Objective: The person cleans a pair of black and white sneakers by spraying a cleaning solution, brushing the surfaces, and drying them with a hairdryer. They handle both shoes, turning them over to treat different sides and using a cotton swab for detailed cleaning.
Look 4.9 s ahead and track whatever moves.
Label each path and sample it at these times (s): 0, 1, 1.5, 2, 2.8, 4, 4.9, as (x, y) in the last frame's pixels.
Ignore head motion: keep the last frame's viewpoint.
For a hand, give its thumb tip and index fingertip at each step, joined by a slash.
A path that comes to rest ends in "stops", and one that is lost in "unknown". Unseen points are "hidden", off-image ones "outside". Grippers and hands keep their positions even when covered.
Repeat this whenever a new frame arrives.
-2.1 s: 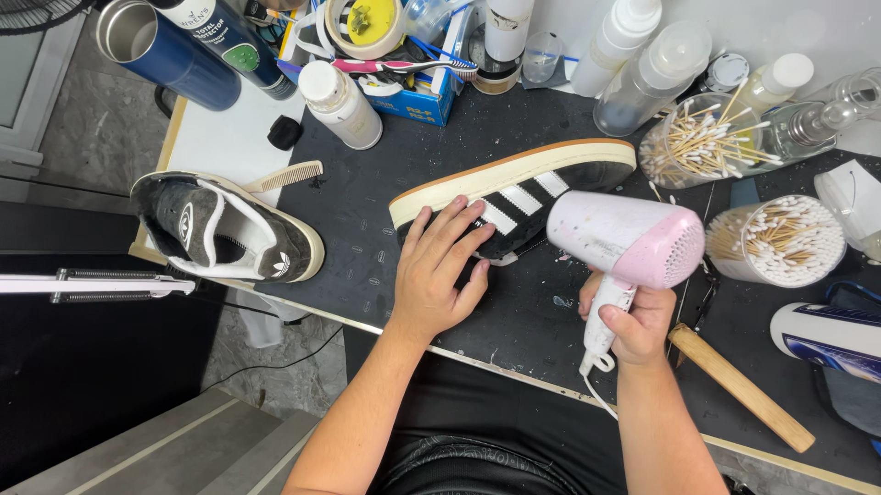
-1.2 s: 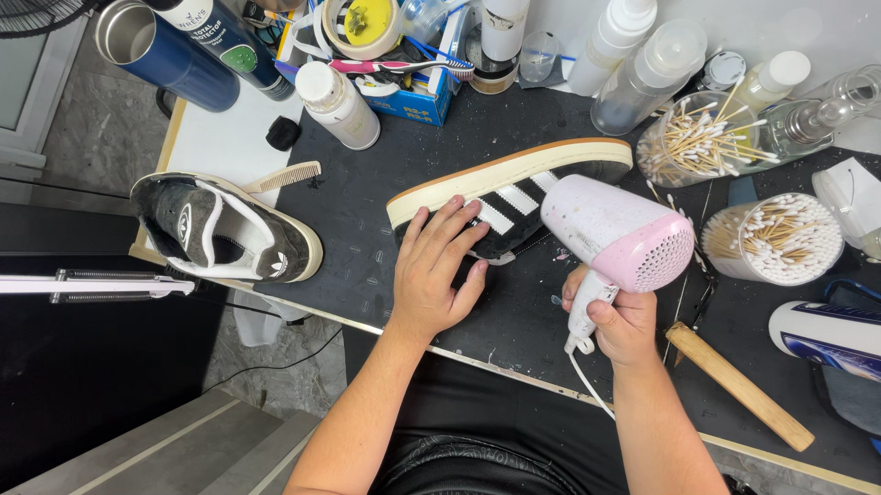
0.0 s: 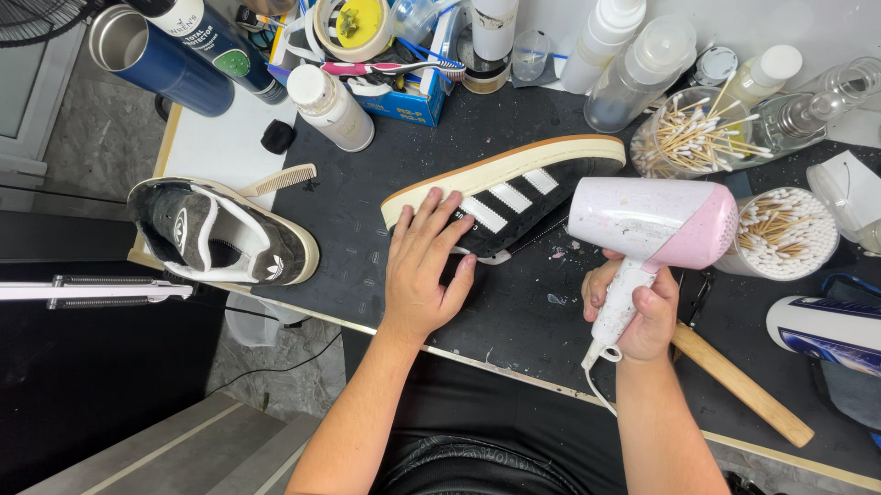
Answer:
pink and white hairdryer: (647, 231) (645, 226) (637, 227) (643, 227) (646, 224) (666, 226) (660, 222)
left hand: (470, 255)/(468, 220) (438, 154)/(438, 149) (465, 184)/(464, 165) (401, 188)/(414, 174) (515, 267)/(475, 165) (461, 192)/(481, 154) (467, 182)/(481, 156)
right hand: (641, 292)/(612, 250) (642, 285)/(610, 246) (635, 288)/(604, 248) (640, 288)/(609, 247) (643, 285)/(613, 249) (662, 288)/(625, 256) (655, 286)/(620, 257)

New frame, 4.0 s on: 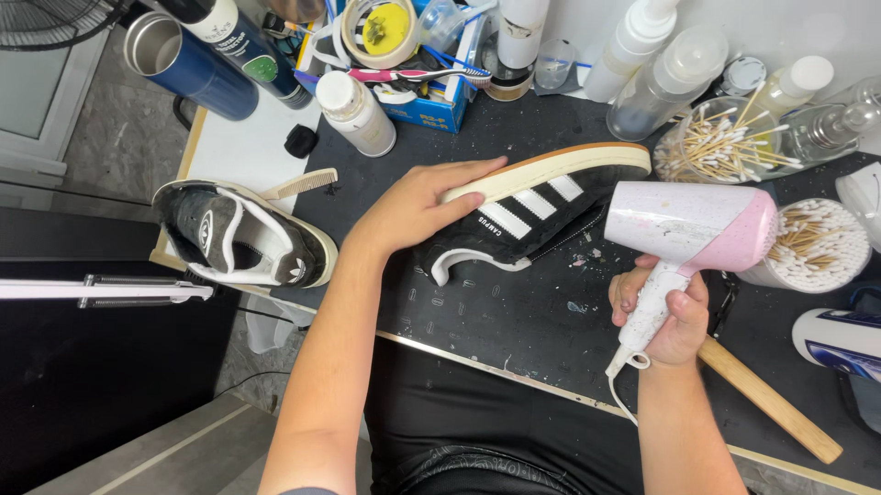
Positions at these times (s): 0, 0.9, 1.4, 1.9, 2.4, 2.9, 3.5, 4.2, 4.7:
pink and white hairdryer: (684, 235) (678, 232) (672, 232) (669, 231) (672, 231) (670, 233) (671, 232) (644, 245) (645, 245)
left hand: (478, 198)/(499, 160) (484, 188)/(498, 162) (479, 186)/(492, 169) (477, 191)/(471, 171) (462, 207)/(478, 174) (433, 194)/(466, 180) (418, 182)/(447, 205) (440, 189)/(438, 190) (413, 229)/(413, 196)
right hand: (680, 298)/(642, 265) (672, 296)/(637, 266) (667, 296)/(633, 266) (662, 294)/(629, 264) (664, 294)/(632, 264) (662, 295)/(630, 264) (664, 295)/(631, 266) (652, 309)/(609, 280) (647, 310)/(609, 284)

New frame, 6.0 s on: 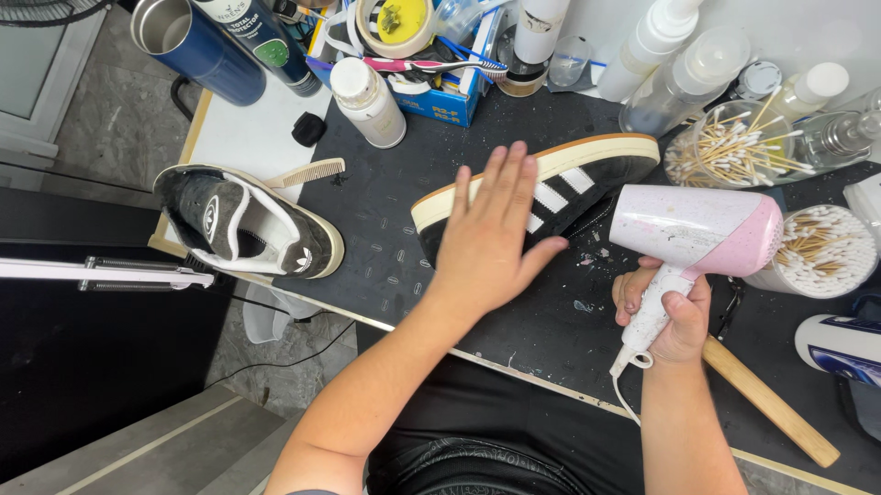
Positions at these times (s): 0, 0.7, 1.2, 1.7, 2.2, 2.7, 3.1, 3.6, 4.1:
pink and white hairdryer: (690, 238) (701, 242) (682, 239) (637, 255) (647, 253) (662, 251) (662, 253) (702, 236) (709, 233)
left hand: (560, 243)/(528, 156) (540, 261)/(504, 162) (478, 253)/(456, 176) (472, 243)/(454, 178) (473, 242)/(455, 179) (540, 270)/(537, 212) (544, 277)/(546, 220) (582, 290)/(593, 224) (568, 257)/(594, 184)
right hand: (676, 300)/(646, 267) (662, 292)/(655, 255) (650, 289)/(643, 255) (632, 312)/(615, 273) (638, 311)/(617, 275) (649, 310)/(626, 272) (648, 310)/(626, 272) (677, 290)/(656, 261) (681, 286)/(666, 256)

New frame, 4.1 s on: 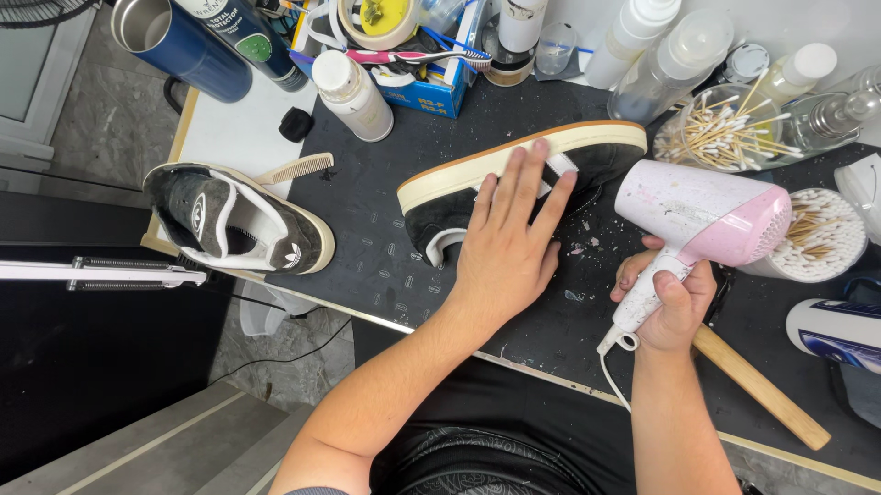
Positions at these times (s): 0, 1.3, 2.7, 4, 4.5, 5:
pink and white hairdryer: (694, 221) (694, 224) (579, 250) (657, 275) (673, 277) (681, 280)
left hand: (553, 249)/(574, 174) (560, 161)/(554, 107) (376, 183)/(422, 165) (384, 199)/(424, 164) (511, 297)/(507, 278) (499, 231)/(481, 216)
right hand: (666, 275)/(652, 246) (625, 272)/(654, 244) (561, 301)/(576, 260) (629, 325)/(645, 301) (634, 329)/(650, 298) (637, 331)/(654, 300)

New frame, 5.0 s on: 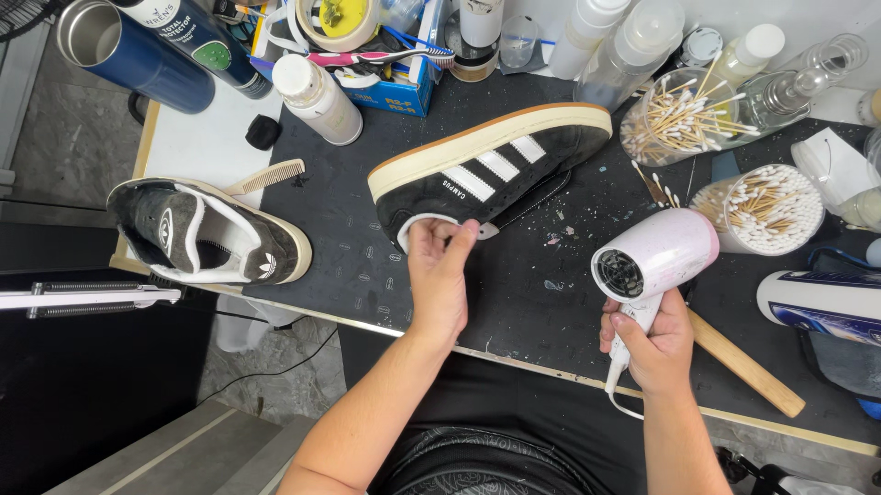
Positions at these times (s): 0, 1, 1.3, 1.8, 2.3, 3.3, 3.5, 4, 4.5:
black sneaker with white stripes: (487, 168) (489, 202) (496, 224) (457, 257) (440, 221) (445, 215) stops
pink and white hairdryer: (654, 263) (653, 265) (653, 263) (646, 261) (535, 240) stops
wooden cotton swab: hidden hidden hidden hidden hidden (807, 195) (615, 220) (537, 227) (516, 234)
left hand: (473, 229)/(455, 215) (498, 227)/(498, 203) (507, 250)/(507, 228) (443, 269)/(455, 244) (410, 218)/(399, 188) (444, 275)/(419, 207) (447, 281)/(428, 210) stops
right hand: (617, 316)/(631, 284) (623, 319)/(637, 291) (624, 318)/(638, 290) (624, 311)/(639, 282) (622, 295)/(640, 267) (776, 211)/(788, 212) (653, 233)/(677, 242) (535, 237)/(535, 220) (518, 242)/(520, 235)

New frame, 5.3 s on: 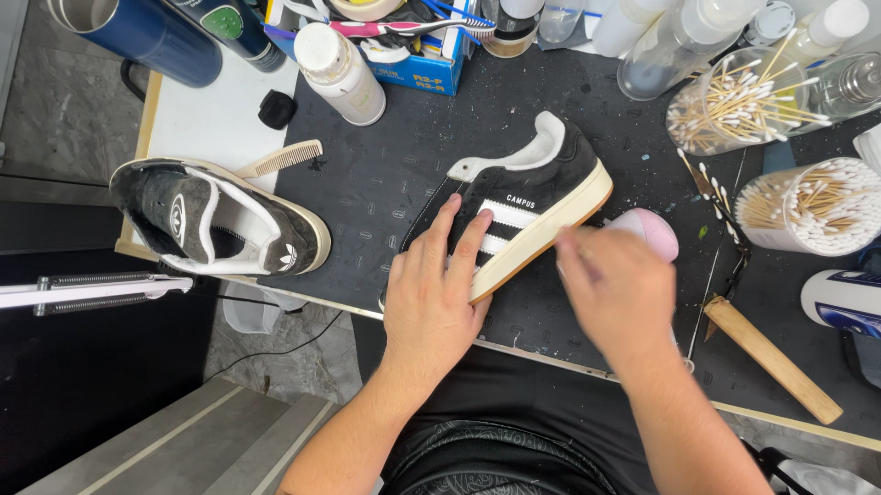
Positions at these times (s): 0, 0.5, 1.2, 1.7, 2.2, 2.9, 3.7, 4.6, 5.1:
wooden cotton swab: (575, 247) (554, 249) (628, 174) (643, 155) (535, 242) hidden hidden hidden hidden
left hand: (482, 290)/(483, 212) (481, 286)/(484, 211) (480, 288)/(481, 209) (483, 289)/(481, 206) (482, 284)/(500, 208) (476, 280)/(496, 202) stops
right hand: (557, 244)/(561, 236) (552, 240)/(557, 234) (629, 188)/(625, 178) (640, 163)/(646, 157) (548, 253)/(545, 235) (563, 245)/(558, 228) (558, 241)/(556, 216) (556, 238)/(545, 205) (562, 235)/(554, 197)

